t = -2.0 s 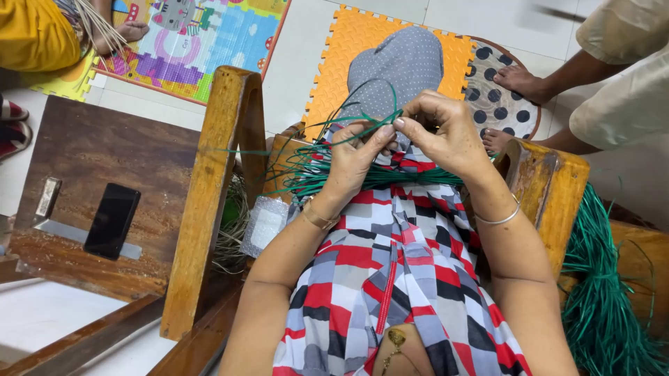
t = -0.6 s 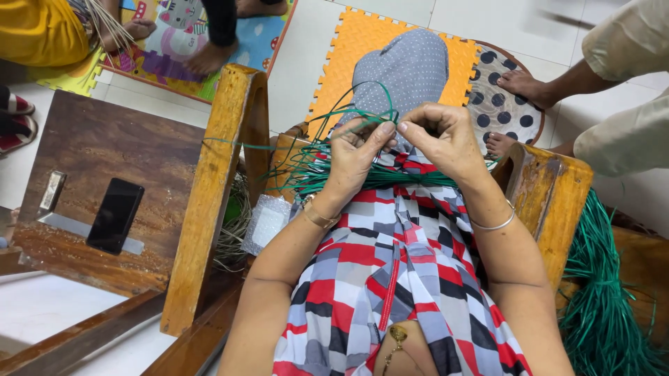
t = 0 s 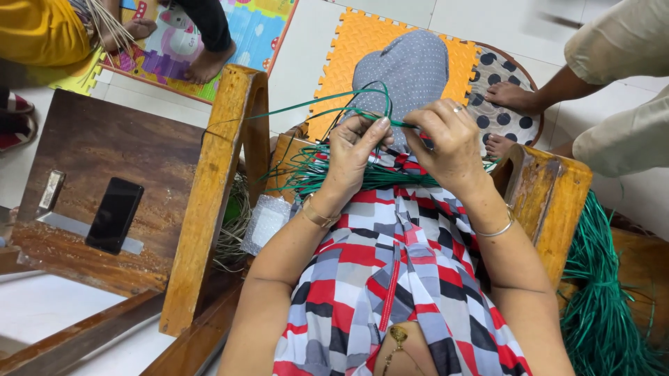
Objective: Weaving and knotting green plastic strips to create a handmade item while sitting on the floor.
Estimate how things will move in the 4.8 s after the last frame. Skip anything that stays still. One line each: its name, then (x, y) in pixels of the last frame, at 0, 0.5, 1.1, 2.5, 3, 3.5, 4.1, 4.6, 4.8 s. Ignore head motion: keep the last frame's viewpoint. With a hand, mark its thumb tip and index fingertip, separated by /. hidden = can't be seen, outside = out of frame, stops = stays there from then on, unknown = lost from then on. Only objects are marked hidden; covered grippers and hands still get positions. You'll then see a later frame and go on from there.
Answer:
knotted green plastic strip piece: (389, 119) (386, 118) (387, 118) (333, 61) (256, 48) (340, 96) (362, 103) (371, 111) (374, 113)
bundle of green plastic strips: (387, 178) (387, 178) (387, 178) (387, 178) (409, 162) (529, 155) (513, 158) stops
left hand: (388, 119)/(387, 127) (386, 117)/(383, 126) (387, 118)/(385, 127) (329, 68)/(336, 65) (251, 58)/(259, 48) (337, 106)/(342, 96) (363, 114)/(370, 108) (370, 117)/(376, 116) (375, 122)/(381, 119)
right hand: (405, 122)/(404, 118) (406, 122)/(400, 129) (399, 123)/(396, 121) (311, 252)/(293, 227) (445, 161)/(427, 146) (523, 150)/(536, 123) (503, 163)/(526, 129) (512, 151)/(530, 126) (523, 153)/(528, 130)

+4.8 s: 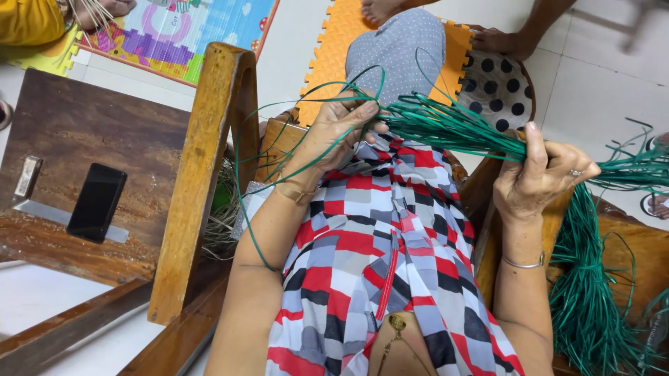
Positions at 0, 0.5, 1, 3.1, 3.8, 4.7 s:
knotted green plastic strip piece: (370, 100) (369, 100) (332, 92) (248, 30) (331, 43) (393, 95)
bundle of green plastic strips: (510, 148) (507, 147) (482, 139) (608, 165) (464, 208) (464, 208)
left hand: (371, 109)/(377, 106) (372, 109)/(372, 97) (333, 97)/(340, 97) (252, 35)/(254, 30) (333, 55)/(340, 45) (395, 98)/(397, 97)
right hand: (520, 145)/(527, 121) (521, 144)/(524, 117) (483, 144)/(486, 117) (600, 203)/(610, 184) (425, 140)/(420, 128) (460, 95)/(459, 89)

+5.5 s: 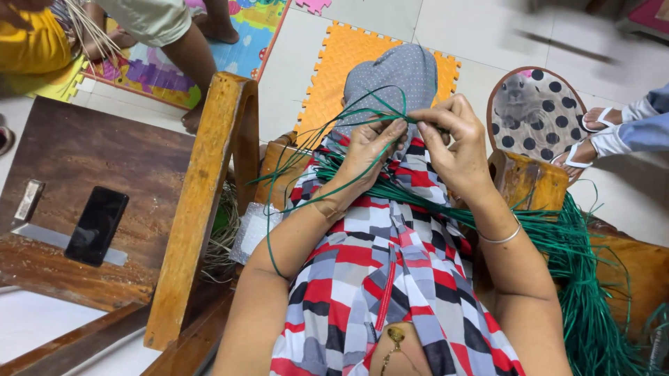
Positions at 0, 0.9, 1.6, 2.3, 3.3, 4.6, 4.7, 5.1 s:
knotted green plastic strip piece: (402, 117) (409, 127) (406, 113) (428, 109) (431, 119) (437, 113) stops
left hand: (402, 123)/(403, 124) (409, 129)/(409, 127) (405, 119)/(405, 125) (420, 106)/(417, 113) (429, 122)/(423, 118) (430, 124)/(431, 120) (429, 124)/(432, 118) (408, 99)/(411, 78)
right hand: (421, 121)/(411, 113) (414, 136)/(420, 123) (489, 65)/(491, 64) (439, 115)/(429, 111) (430, 129)/(433, 121) (439, 114)/(440, 123) stops

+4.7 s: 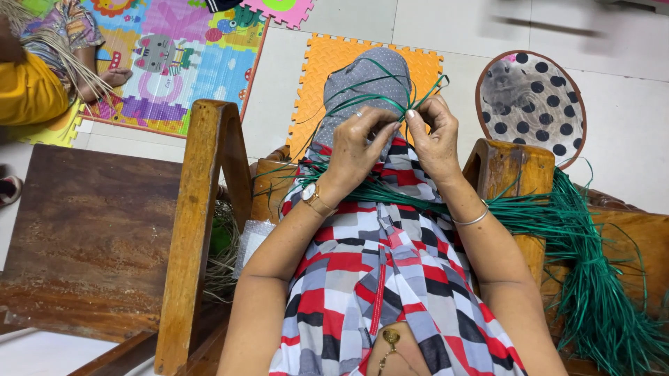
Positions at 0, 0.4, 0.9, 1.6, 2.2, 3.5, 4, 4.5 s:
knotted green plastic strip piece: (406, 112) (407, 110) (418, 102) (434, 92) (532, 65) (517, 69) (508, 75) (509, 78)
bundle of green plastic strips: (444, 209) (444, 209) (444, 209) (444, 209) (429, 208) (406, 175) (393, 185) (392, 186)
left hand: (398, 123)/(399, 117) (374, 101)/(375, 80) (392, 130)/(385, 136) (524, 213)/(523, 214) (347, 185)/(356, 168) (277, 102)/(287, 104) (293, 122)/(297, 105) (296, 126)/(298, 102)
right hand: (410, 110)/(411, 119) (411, 108)/(412, 117) (420, 102)/(420, 111) (434, 90)/(431, 97) (525, 68)/(523, 66) (514, 74)/(513, 73) (505, 82)/(504, 78) (505, 83)/(505, 78)

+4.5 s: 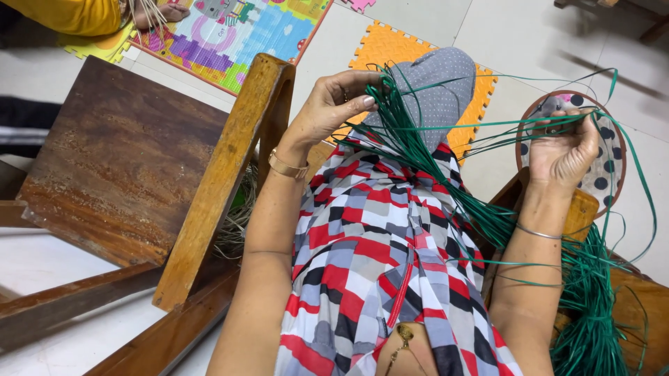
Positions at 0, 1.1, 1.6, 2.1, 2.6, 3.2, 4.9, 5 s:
knotted green plastic strip piece: (593, 114) (593, 112) (589, 112) (582, 109) (434, 122) (432, 120) (426, 120) (426, 117)
left hand: (373, 104)/(381, 80) (347, 106)/(348, 106) (369, 118)/(375, 114) (373, 127)/(370, 126) (347, 84)/(348, 88) (350, 123)/(355, 132) (286, 29)/(288, 12) (384, 43)/(378, 38)
right hand: (586, 118)/(589, 113) (589, 116)/(588, 113) (585, 117)/(582, 115) (569, 113)/(569, 112) (433, 122)/(431, 128) (432, 120)/(430, 126) (426, 120)/(424, 128) (427, 117)/(425, 126)

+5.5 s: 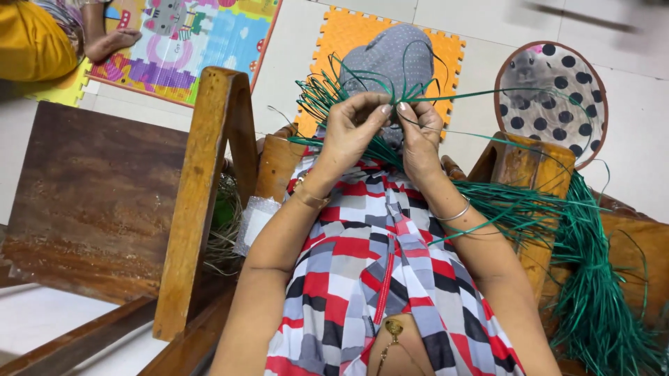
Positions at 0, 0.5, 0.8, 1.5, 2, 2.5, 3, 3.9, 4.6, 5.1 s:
knotted green plastic strip piece: (398, 101) (395, 100) (396, 103) (395, 105) (384, 91) (390, 96) (421, 88) (415, 103) (404, 106) (401, 109)
left hand: (388, 109)/(389, 100) (389, 108)/(388, 96) (389, 112)/(388, 106) (381, 122)/(386, 115) (386, 122)/(386, 102) (340, 114)/(345, 71) (203, 85)/(165, 17) (368, 113)/(359, 70) (401, 119)/(398, 104) (394, 115)/(391, 113)
right hand: (402, 103)/(400, 106) (399, 103)/(396, 104) (399, 105)/(396, 107) (399, 109)/(397, 114) (383, 103)/(383, 106) (389, 103)/(388, 101) (424, 94)/(418, 92) (418, 101)/(417, 106) (403, 109)/(404, 118) (399, 111)/(400, 120)

